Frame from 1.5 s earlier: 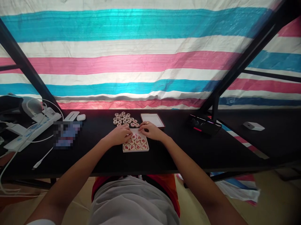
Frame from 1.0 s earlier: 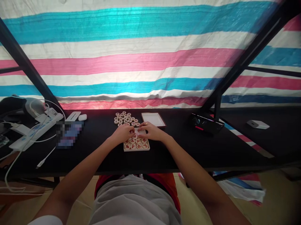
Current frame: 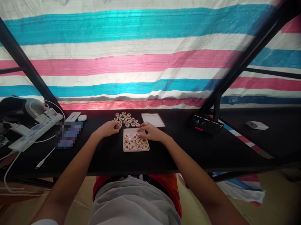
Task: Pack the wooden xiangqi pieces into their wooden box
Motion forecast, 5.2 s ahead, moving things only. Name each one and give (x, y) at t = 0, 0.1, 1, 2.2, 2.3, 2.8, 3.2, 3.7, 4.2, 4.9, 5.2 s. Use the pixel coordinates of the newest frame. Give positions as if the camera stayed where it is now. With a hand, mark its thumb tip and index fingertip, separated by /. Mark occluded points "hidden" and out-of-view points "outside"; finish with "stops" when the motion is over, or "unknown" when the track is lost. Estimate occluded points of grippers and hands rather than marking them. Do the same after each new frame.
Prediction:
round wooden xiangqi piece: hidden hidden hidden (141, 135) (140, 134) (140, 130) (143, 124) (141, 126) stops
left hand: (118, 130)/(116, 130) (119, 130)/(117, 131) (123, 128)/(126, 129) (123, 131)/(125, 128) (122, 131)/(124, 127) (130, 133)/(132, 134) (125, 132)/(131, 130) (127, 134)/(131, 135) stops
right hand: (139, 137)/(137, 133) (139, 137)/(137, 133) (139, 135)/(137, 133) (141, 136)/(137, 133) (141, 136)/(138, 132) (140, 131)/(139, 128) (143, 125)/(142, 123) (142, 130)/(141, 126) (145, 130)/(141, 127) (143, 130)/(143, 130) (144, 130)/(143, 130)

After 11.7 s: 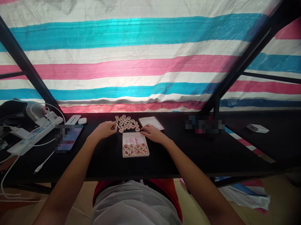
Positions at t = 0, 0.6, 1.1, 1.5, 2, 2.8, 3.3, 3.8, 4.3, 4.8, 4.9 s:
round wooden xiangqi piece: (126, 147) (126, 147) (126, 147) (126, 147) (126, 145) (128, 144) (128, 144) (127, 142) (120, 129) hidden hidden
round wooden xiangqi piece: (126, 153) (126, 153) (126, 153) (126, 153) (126, 153) (120, 128) hidden hidden hidden hidden hidden
left hand: (118, 129)/(115, 130) (119, 132)/(119, 134) (122, 135)/(124, 133) (127, 135)/(129, 135) (127, 147)/(128, 144) (126, 131)/(126, 128) (129, 133)/(128, 133) (129, 146)/(132, 143) (122, 131)/(120, 132) (123, 133)/(123, 134) (124, 131)/(125, 132)

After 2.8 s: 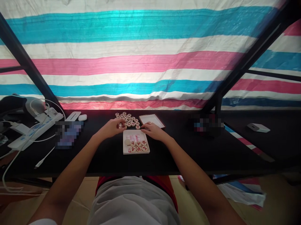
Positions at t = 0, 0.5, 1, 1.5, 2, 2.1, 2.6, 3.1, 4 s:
round wooden xiangqi piece: (127, 142) (127, 142) (127, 140) (120, 126) hidden hidden hidden hidden hidden
round wooden xiangqi piece: (133, 143) (133, 143) (133, 143) (133, 143) (133, 143) (133, 143) (133, 144) (117, 130) (118, 130)
left hand: (125, 129)/(126, 126) (129, 130)/(128, 131) (129, 144)/(132, 140) (122, 129)/(120, 130) (123, 131)/(123, 132) (124, 129)/(125, 130) (133, 146)/(138, 147) (120, 134)/(119, 133) (140, 147)/(143, 145)

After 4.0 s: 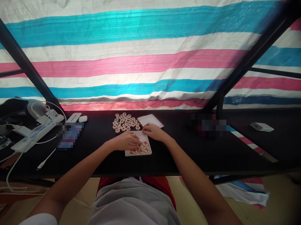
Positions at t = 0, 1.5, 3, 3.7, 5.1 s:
round wooden xiangqi piece: (146, 144) (146, 144) (131, 132) (122, 134) hidden
left hand: (140, 147)/(143, 145) (124, 132)/(118, 137) (132, 134)/(132, 134) (123, 137)/(124, 138) (112, 133)/(109, 133)

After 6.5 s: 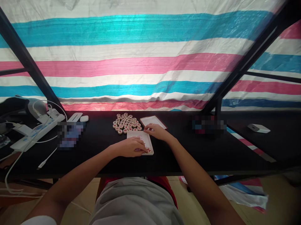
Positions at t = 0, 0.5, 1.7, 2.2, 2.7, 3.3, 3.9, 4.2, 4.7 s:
round wooden xiangqi piece: (149, 150) (144, 146) (144, 146) (141, 146) (124, 134) hidden hidden hidden hidden
left hand: (144, 153)/(149, 155) (142, 152)/(145, 150) (130, 133)/(129, 134) (143, 150)/(142, 149) (123, 139)/(121, 139) (139, 145)/(137, 144) (139, 143)/(142, 145) (138, 146)/(139, 140) (138, 142)/(140, 142)

